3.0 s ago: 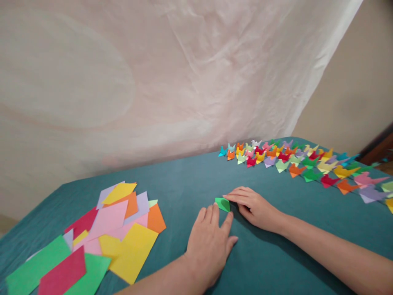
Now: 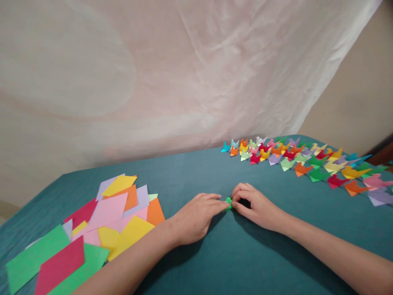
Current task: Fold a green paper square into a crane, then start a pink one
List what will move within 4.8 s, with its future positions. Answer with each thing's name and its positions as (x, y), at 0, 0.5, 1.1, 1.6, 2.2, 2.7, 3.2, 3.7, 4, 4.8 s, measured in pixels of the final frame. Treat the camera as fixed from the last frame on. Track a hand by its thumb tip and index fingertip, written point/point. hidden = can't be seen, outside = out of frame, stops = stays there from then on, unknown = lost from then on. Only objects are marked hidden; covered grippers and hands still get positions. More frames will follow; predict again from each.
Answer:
left hand: (212, 216)/(233, 210) (227, 235)/(232, 213) (231, 239)/(233, 213) stops
right hand: (235, 204)/(235, 207) (235, 204)/(235, 207) (235, 203)/(236, 207) (235, 204)/(237, 208) (234, 203)/(236, 207) (234, 201)/(237, 207) (234, 202)/(235, 206) (236, 202)/(235, 203) (240, 204)/(234, 205) (240, 212)/(234, 212)

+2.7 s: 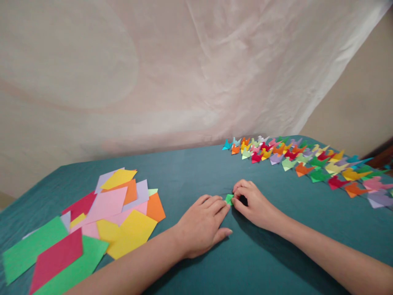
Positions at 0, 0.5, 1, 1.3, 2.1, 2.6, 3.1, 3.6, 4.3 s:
right hand: (235, 199)/(237, 204) (235, 199)/(236, 204) (237, 199)/(236, 200) (241, 201)/(235, 203) (241, 209)/(234, 209) (247, 208)/(241, 209) (246, 204)/(236, 202) (241, 208)/(230, 203) (241, 208)/(230, 202)

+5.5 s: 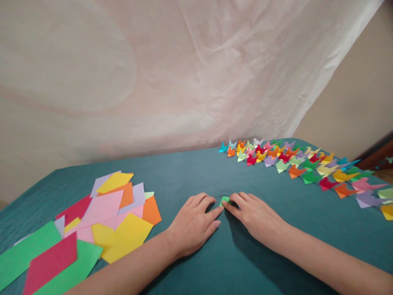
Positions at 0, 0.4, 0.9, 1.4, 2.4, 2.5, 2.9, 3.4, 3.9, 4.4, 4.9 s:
small folded green paper: (224, 202) (224, 202) (223, 203) (225, 202) (221, 191) (219, 188) (220, 190) (219, 193) (219, 189) stops
left hand: (221, 224)/(225, 210) (223, 227)/(223, 211) (217, 225)/(219, 219) (222, 207)/(221, 197) (222, 198)/(218, 206) (221, 196)/(222, 203) (222, 201)/(222, 206) (219, 195)/(216, 204) (218, 193)/(215, 202) (221, 200)/(218, 204) (220, 201)/(218, 205)
right hand: (237, 211)/(225, 205) (236, 212)/(225, 206) (236, 210)/(224, 205) (236, 207)/(223, 204) (222, 189)/(222, 185) (222, 186)/(222, 181) (222, 184)/(222, 179) (221, 187)/(220, 182) (221, 187)/(222, 193) (221, 187)/(223, 194) (218, 192)/(220, 194)

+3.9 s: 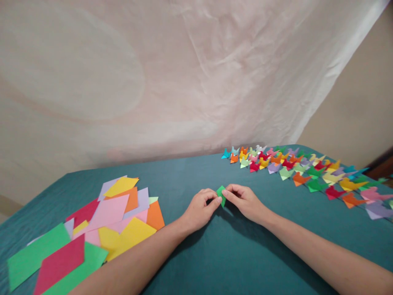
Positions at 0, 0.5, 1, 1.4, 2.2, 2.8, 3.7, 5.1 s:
left hand: (222, 199)/(218, 209) (224, 206)/(221, 211) (224, 207)/(221, 211) (224, 208)/(222, 211) (227, 209)/(223, 214) (221, 200)/(220, 205) (218, 197)/(217, 200) (217, 195)/(217, 196)

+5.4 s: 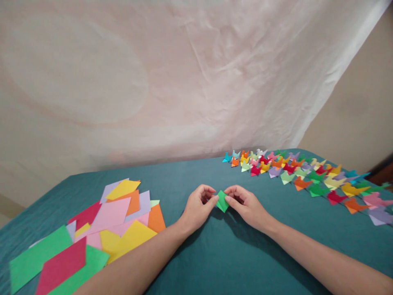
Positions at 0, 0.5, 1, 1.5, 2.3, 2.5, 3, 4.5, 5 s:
left hand: (218, 198)/(216, 195) (215, 201)/(216, 199) (217, 205)/(222, 200) (218, 209)/(224, 206) (221, 211)/(224, 209) (223, 212)/(225, 208) (225, 214)/(225, 209) (225, 215)/(224, 203) (221, 210)/(222, 201)
right hand: (227, 198)/(226, 197) (227, 202)/(225, 203) (226, 204)/(219, 204) (228, 206)/(219, 205) (229, 204)/(233, 206) (229, 203)/(233, 206) (229, 204)/(232, 206) (226, 205)/(223, 203) (227, 202)/(222, 203)

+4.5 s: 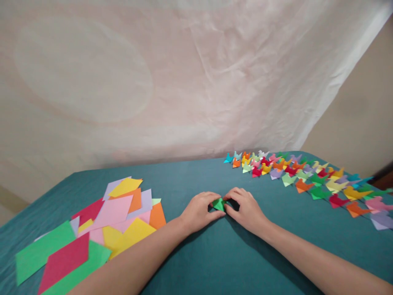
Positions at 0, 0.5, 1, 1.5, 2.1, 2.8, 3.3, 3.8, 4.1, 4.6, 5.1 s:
left hand: (225, 215)/(225, 203) (222, 210)/(223, 201) (218, 207)/(223, 201) (220, 206)/(223, 201) (219, 204)/(223, 200) (215, 202)/(221, 197) (215, 201)/(221, 194) (219, 201)/(221, 196) (219, 202)/(222, 198) (220, 202)/(225, 200) (222, 206)/(226, 202)

